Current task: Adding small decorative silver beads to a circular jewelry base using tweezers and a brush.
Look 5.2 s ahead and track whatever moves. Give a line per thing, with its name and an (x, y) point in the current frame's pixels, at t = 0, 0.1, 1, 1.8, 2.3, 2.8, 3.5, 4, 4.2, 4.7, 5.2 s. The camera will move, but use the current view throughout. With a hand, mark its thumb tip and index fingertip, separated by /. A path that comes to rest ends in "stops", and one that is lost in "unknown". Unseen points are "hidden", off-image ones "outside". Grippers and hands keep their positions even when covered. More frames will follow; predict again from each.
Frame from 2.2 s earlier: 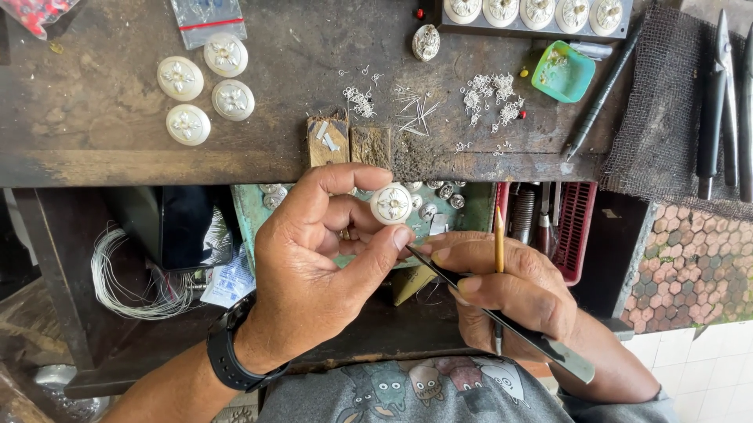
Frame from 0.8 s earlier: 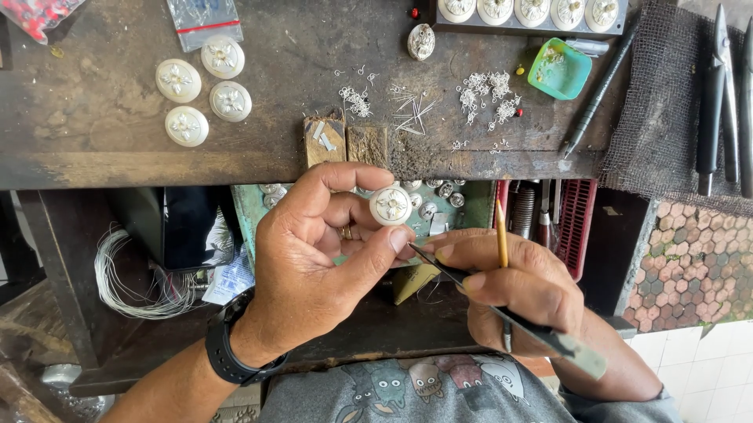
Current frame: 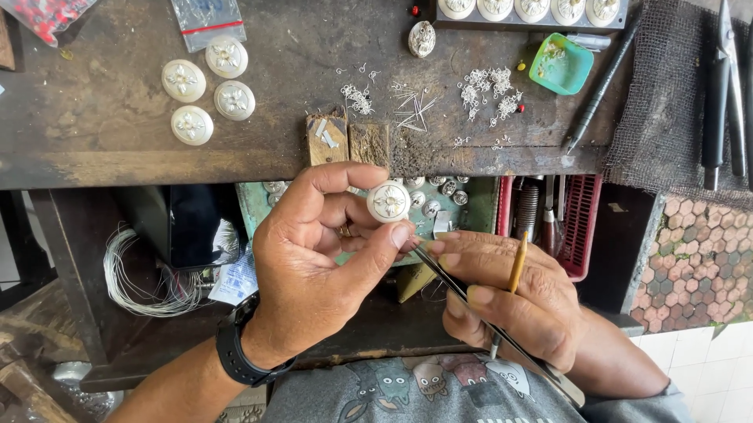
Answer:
metal tweezers: (495, 324) (494, 326) (487, 323) (484, 323) (478, 325) (489, 321) (487, 313) (488, 314) (488, 313) (492, 317) (483, 322)
thin brush with wood and black handle: (509, 296) (507, 295) (503, 297) (499, 296) (497, 300) (505, 295) (501, 286) (501, 287) (500, 286) (505, 288) (495, 290)
right hand: (456, 307)/(482, 297) (455, 304)/(479, 296) (451, 305)/(474, 294) (447, 301)/(469, 294) (444, 306)/(467, 296) (455, 303)/(469, 293) (453, 297)/(471, 287) (455, 292)/(468, 286) (455, 290)/(467, 283) (457, 301)/(471, 290) (461, 296)/(441, 259)

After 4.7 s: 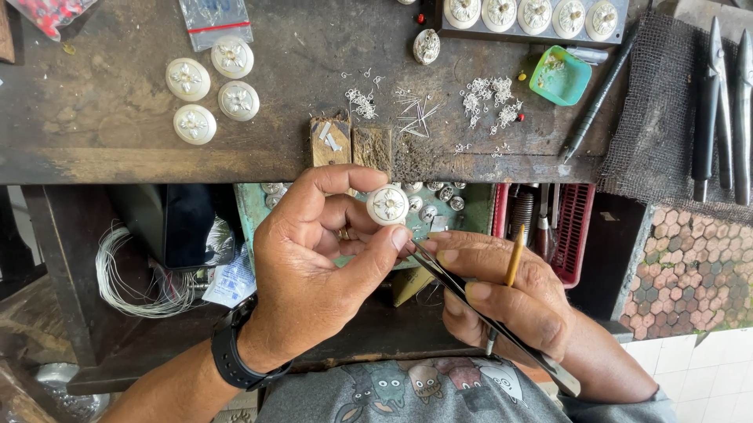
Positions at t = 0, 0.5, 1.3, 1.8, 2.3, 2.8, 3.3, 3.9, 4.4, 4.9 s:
round silver jewelry base: (387, 206) (385, 203) (404, 213) (422, 223) stops
metal tweezers: (494, 320) (483, 324) (531, 318) (531, 311) (525, 309) (525, 309) (525, 303) (527, 302) (522, 298) (521, 298)
thin brush with wood and black handle: (507, 290) (496, 293) (540, 292) (537, 285) (529, 282) (530, 281) (531, 276) stops
left hand: (402, 230)/(379, 184) (399, 229)/(379, 184) (415, 239)/(400, 190) (431, 251)/(422, 203) (431, 252)/(421, 202) stops
right hand: (459, 303)/(474, 292) (461, 298)/(443, 262) (489, 294)/(512, 296) (493, 293)/(509, 292) (484, 289)/(503, 285) (484, 288)/(510, 281) (486, 284)/(506, 279) (485, 285)/(510, 281) (484, 281)/(501, 279) (482, 282)/(504, 278)

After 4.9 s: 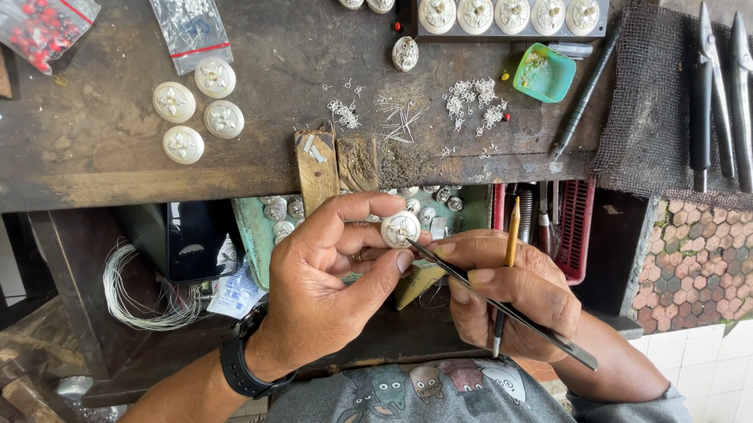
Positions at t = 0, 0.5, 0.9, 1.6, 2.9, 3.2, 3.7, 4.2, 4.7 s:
round silver jewelry base: (400, 229) (399, 226) (383, 217) (389, 230) (400, 211) (400, 204) (391, 205) stops
metal tweezers: (501, 304) (518, 303) (523, 282) (529, 272) (635, 196) (607, 162) (518, 160) (434, 128) (439, 112)
thin brush with wood and black handle: (507, 277) (521, 274) (527, 260) (535, 271) (653, 185) (627, 156) (529, 150) (446, 126) (451, 113)
left hand: (408, 256)/(399, 206) (405, 252)/(403, 201) (389, 243)/(385, 197) (394, 255)/(392, 205) (412, 239)/(403, 185) (411, 229)/(399, 183) (398, 228)/(398, 183) (391, 229)/(394, 185) (391, 230)/(393, 186)
right hand: (463, 288)/(483, 284) (477, 285)/(491, 281) (484, 267)/(498, 269) (492, 263)/(515, 258) (592, 187)/(701, 188) (573, 149)/(599, 149) (488, 155)/(552, 149) (405, 130)/(415, 116) (408, 108)/(418, 99)

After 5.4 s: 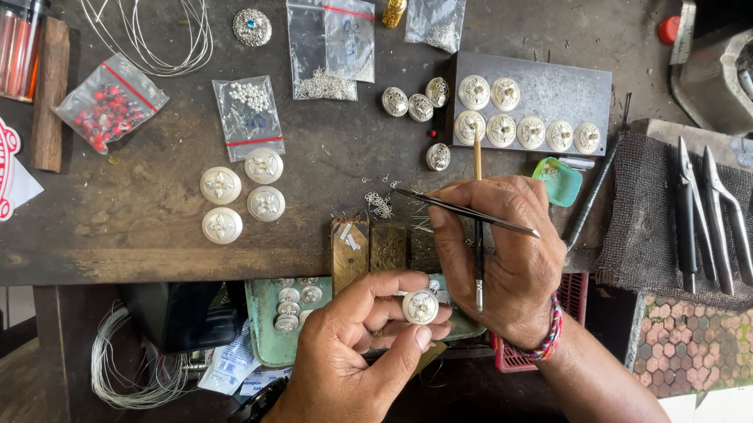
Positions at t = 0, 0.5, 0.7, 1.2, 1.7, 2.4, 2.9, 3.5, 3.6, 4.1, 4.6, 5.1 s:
round silver jewelry base: (420, 307) (421, 307) (421, 308) (422, 307) (422, 309) (424, 310) (424, 309) (427, 314) (425, 311) (422, 309) (426, 311) (436, 319)
metal tweezers: (467, 211) (521, 212) (521, 202) (480, 202) (463, 206) (523, 158) (553, 286) (538, 327) (553, 354) (548, 387) (554, 385) (553, 383)
thin brush with wood and black handle: (479, 221) (533, 226) (533, 217) (496, 214) (476, 214) (549, 189) (568, 298) (547, 330) (563, 349) (546, 367) (557, 370) (554, 366)
left hand: (423, 332)/(425, 282) (427, 332)/(427, 285) (426, 333)/(427, 286) (425, 333)/(427, 286) (427, 333)/(427, 285) (431, 337)/(430, 289) (434, 341)/(427, 285) (435, 344)/(427, 290) (433, 340)/(422, 288) (436, 336)/(419, 286) (437, 338)/(425, 289) (445, 346)/(441, 299)
right hand: (439, 205)/(446, 199) (487, 213)/(506, 198) (493, 203)/(511, 193) (455, 199)/(464, 188) (439, 199)/(446, 193) (489, 170)/(497, 164) (542, 302)/(540, 281) (524, 342)/(532, 324) (531, 357)/(548, 342) (508, 373)/(504, 372) (518, 370)/(517, 374) (516, 369)/(522, 371)

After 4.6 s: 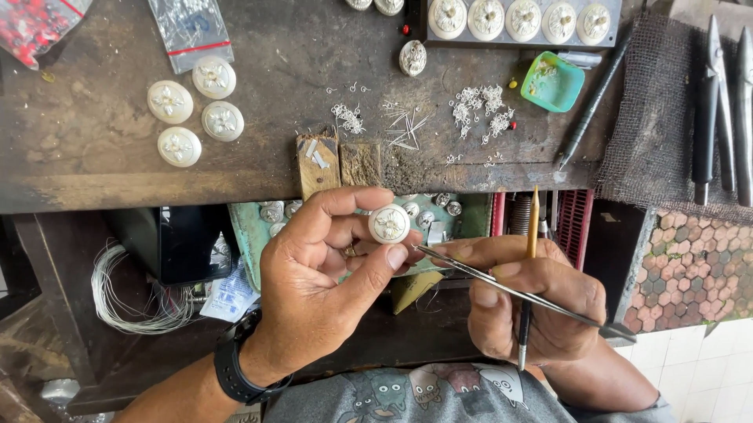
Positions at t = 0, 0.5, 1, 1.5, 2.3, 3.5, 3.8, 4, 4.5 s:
round silver jewelry base: (389, 224) (401, 232) (401, 231) (401, 231) (403, 231) (403, 231) (404, 231) (404, 231) (396, 228)
metal tweezers: (524, 294) (522, 291) (519, 291) (519, 291) (516, 293) (511, 291) (512, 291) (513, 291) (553, 286)
thin brush with wood and black handle: (528, 278) (525, 275) (522, 274) (523, 274) (519, 274) (515, 273) (516, 273) (517, 273) (555, 270)
left hand: (401, 251)/(389, 202) (410, 259)/(405, 211) (411, 260)/(405, 210) stops
right hand: (486, 280)/(488, 285) (483, 279)/(493, 282) (480, 277)/(486, 281) (482, 280)/(491, 283) (476, 283)/(482, 281) (473, 280)/(480, 280) (475, 280)/(483, 279) (475, 282)/(481, 284) (525, 269)/(505, 272)

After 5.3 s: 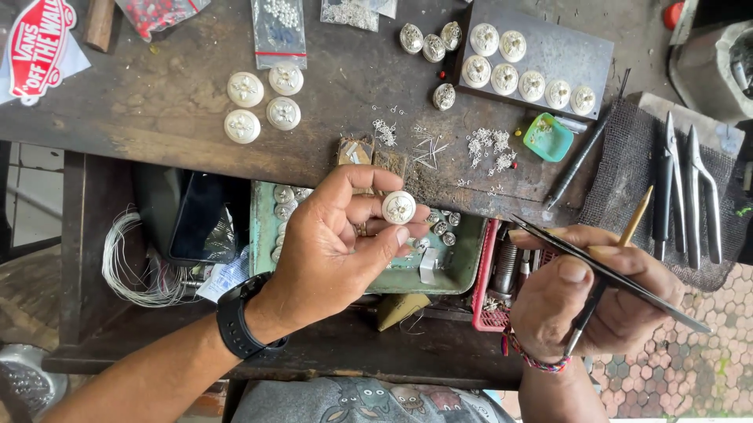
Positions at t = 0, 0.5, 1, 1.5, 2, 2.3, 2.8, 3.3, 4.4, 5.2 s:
round silver jewelry base: (399, 208) (400, 208) (406, 212) (432, 227) (430, 233) (424, 234) (414, 235) (413, 236) (425, 230) (431, 227)
metal tweezers: (609, 274) (607, 270) (610, 272) (715, 184) (681, 175) stops
thin brush with wood and black handle: (607, 273) (604, 269) (611, 271) outside (749, 204) (647, 208) (616, 183) (615, 181) (615, 189) (657, 214)
left hand: (403, 232)/(400, 191) (396, 233)/(411, 186) (399, 234)/(419, 192) (435, 249)/(437, 208) (435, 248)/(432, 210) (427, 248)/(426, 213) (418, 251)/(417, 216) (416, 252)/(418, 217) (432, 248)/(428, 207) (433, 248)/(432, 205)
right hand: (541, 322)/(623, 272) (554, 294)/(617, 266) (576, 284)/(624, 268) outside (735, 185)/outside (637, 185)/(648, 182) (607, 167)/(609, 164) (605, 164)/(610, 161) (609, 168)/(611, 170) (638, 198)/(650, 197)

